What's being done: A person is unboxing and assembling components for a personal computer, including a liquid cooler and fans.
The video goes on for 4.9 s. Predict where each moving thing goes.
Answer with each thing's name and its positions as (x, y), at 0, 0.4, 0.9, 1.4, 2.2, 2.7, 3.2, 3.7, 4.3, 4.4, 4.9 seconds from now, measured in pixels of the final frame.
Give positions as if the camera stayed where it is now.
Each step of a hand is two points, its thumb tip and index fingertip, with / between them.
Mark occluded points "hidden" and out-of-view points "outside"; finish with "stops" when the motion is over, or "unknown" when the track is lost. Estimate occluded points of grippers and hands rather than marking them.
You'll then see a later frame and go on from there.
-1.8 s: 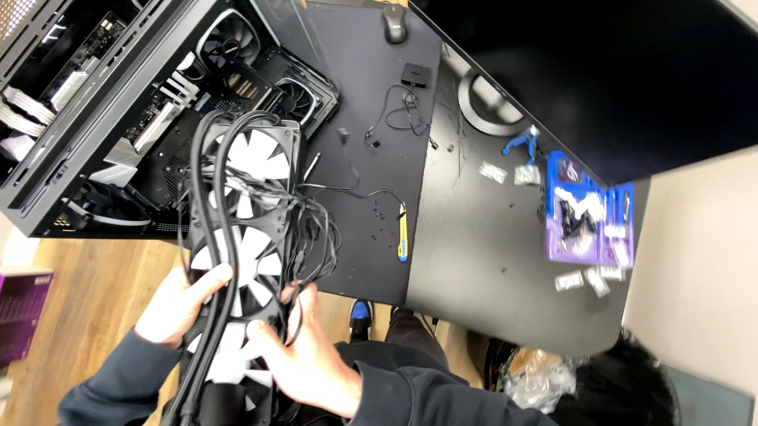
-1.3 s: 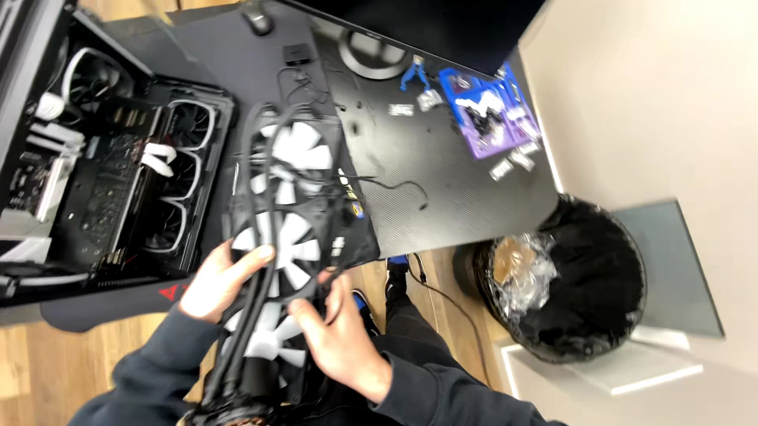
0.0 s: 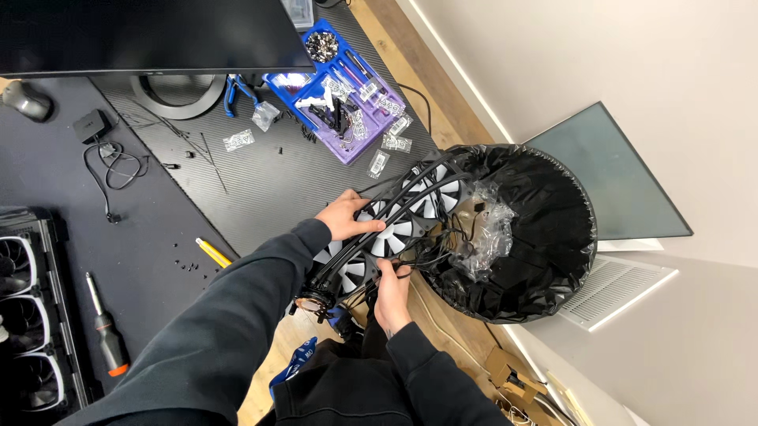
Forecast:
liquid cooler radiator with three white fans: (386, 230) (377, 208) (372, 202) (364, 206) stops
small black thumb nut: (172, 166) (172, 166) (172, 166) (172, 166) (172, 166) (172, 166) (172, 166) (172, 166) (172, 166) (172, 166) (157, 162)
left hand: (382, 226)/(370, 206) (374, 205)/(361, 183) (364, 199)/(349, 168) (208, 317)/(222, 318) outside outside outside outside outside outside outside
right hand: (380, 262)/(390, 268) (366, 240)/(368, 249) (353, 228)/(367, 237) (380, 286)/(382, 279) (268, 348)/(269, 345) outside (201, 421)/(206, 409) (211, 354)/(213, 351) (143, 280)/(144, 269) (145, 235)/(146, 223) (171, 172)/(165, 164)

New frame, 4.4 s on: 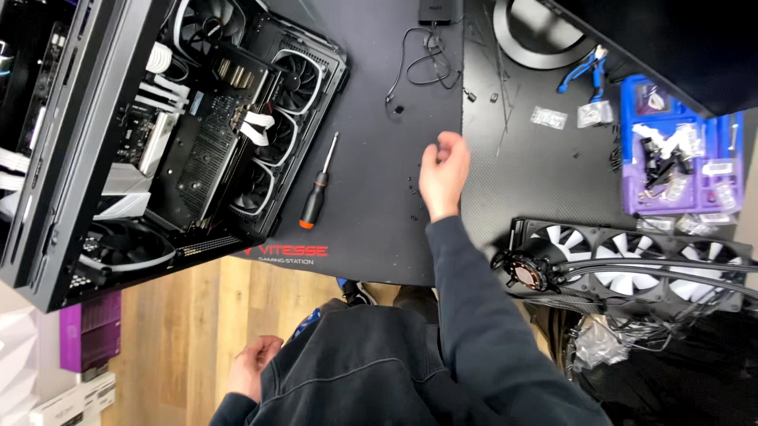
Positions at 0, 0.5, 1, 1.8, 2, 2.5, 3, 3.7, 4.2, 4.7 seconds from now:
small black thumb nut: (471, 97) (458, 82) (420, 155) (310, 367) (301, 374) (286, 394) hidden hidden hidden (359, 321)
left hand: (278, 346)/(282, 350) (276, 373)/(282, 378) (296, 310)/(296, 300) (299, 379)/(306, 368) (288, 388)/(289, 376) (282, 406)/(282, 395) (309, 406)/(316, 391) (316, 352)/(311, 338) (312, 343)/(307, 330) (360, 331)/(361, 316)
right hand: (433, 150)/(439, 139) (460, 98)/(461, 88) (348, 234)/(350, 231) (314, 371)/(320, 364) (310, 380)/(317, 371) (295, 404)/(296, 396) (318, 399)/(326, 370) (475, 149)/(488, 124) (458, 125)/(458, 121) (466, 370)/(465, 362)

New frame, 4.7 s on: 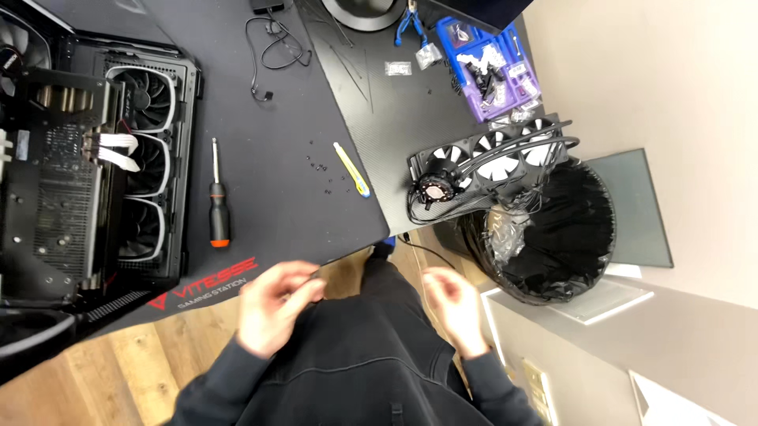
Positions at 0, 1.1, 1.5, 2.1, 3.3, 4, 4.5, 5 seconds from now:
small black thumb nut: (315, 275) (461, 193) (458, 194) (455, 188) (460, 185) (458, 192) hidden hidden
left hand: (320, 282)/(315, 270) (460, 201)/(456, 192) (461, 198)/(457, 191) (463, 195)/(456, 190) (460, 192)/(458, 186) (461, 196)/(462, 187) (463, 196)/(466, 190) (462, 197)/(467, 192)
right hand: (421, 275)/(417, 272) (469, 188)/(465, 179) (461, 188)/(456, 185) (455, 179)/(450, 184) (465, 179)/(460, 194) (460, 187)/(451, 191) (461, 183)/(460, 198) (458, 179)/(469, 202)

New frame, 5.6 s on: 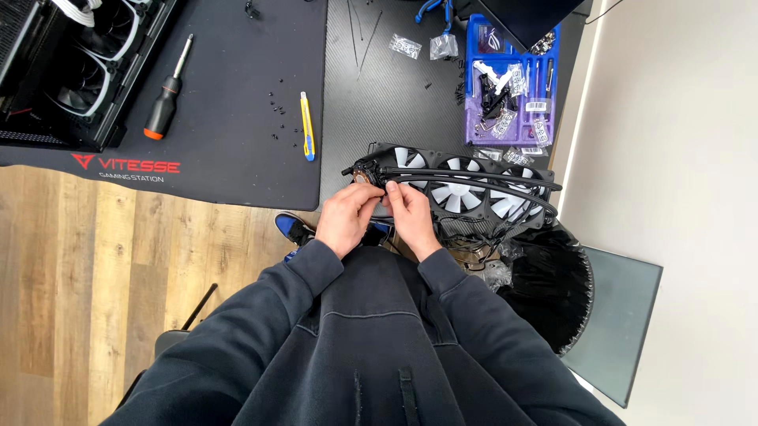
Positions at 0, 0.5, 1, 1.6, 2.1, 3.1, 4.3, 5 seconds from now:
left hand: (379, 199)/(385, 194) (382, 199)/(383, 193) (382, 199)/(383, 193) (379, 198)/(384, 196) (380, 199)/(385, 195) (376, 197)/(369, 203) (381, 202)/(370, 191) (381, 200)/(379, 193)

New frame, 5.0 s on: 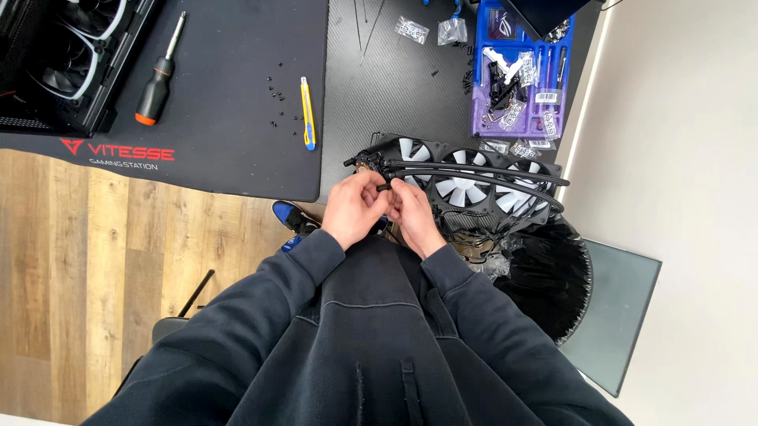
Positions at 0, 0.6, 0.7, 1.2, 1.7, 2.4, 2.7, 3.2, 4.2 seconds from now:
right hand: (392, 179)/(382, 202) (396, 177)/(390, 206) (406, 176)/(392, 203) (430, 186)/(400, 188) (432, 190)/(402, 187) (401, 200)/(397, 185) (399, 195)/(396, 183) (400, 193)/(396, 184) (394, 184)/(396, 182)

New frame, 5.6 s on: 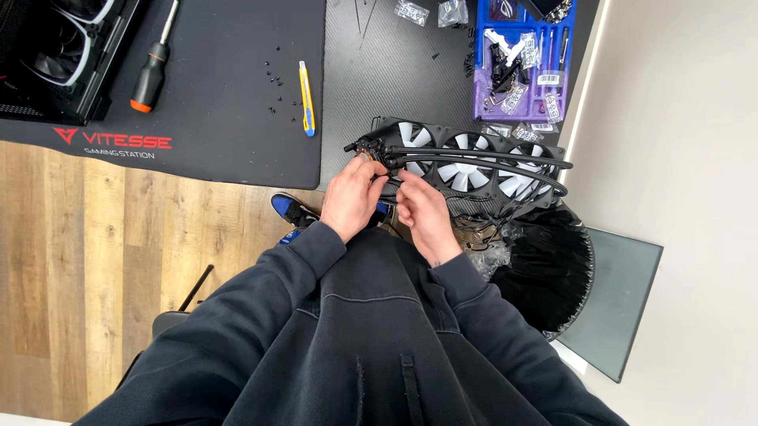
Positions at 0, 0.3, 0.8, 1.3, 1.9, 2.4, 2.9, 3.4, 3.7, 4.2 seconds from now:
right hand: (407, 185)/(400, 173) (422, 182)/(400, 171) (421, 181)/(400, 171) (412, 183)/(403, 169) (396, 175)/(396, 168) stops

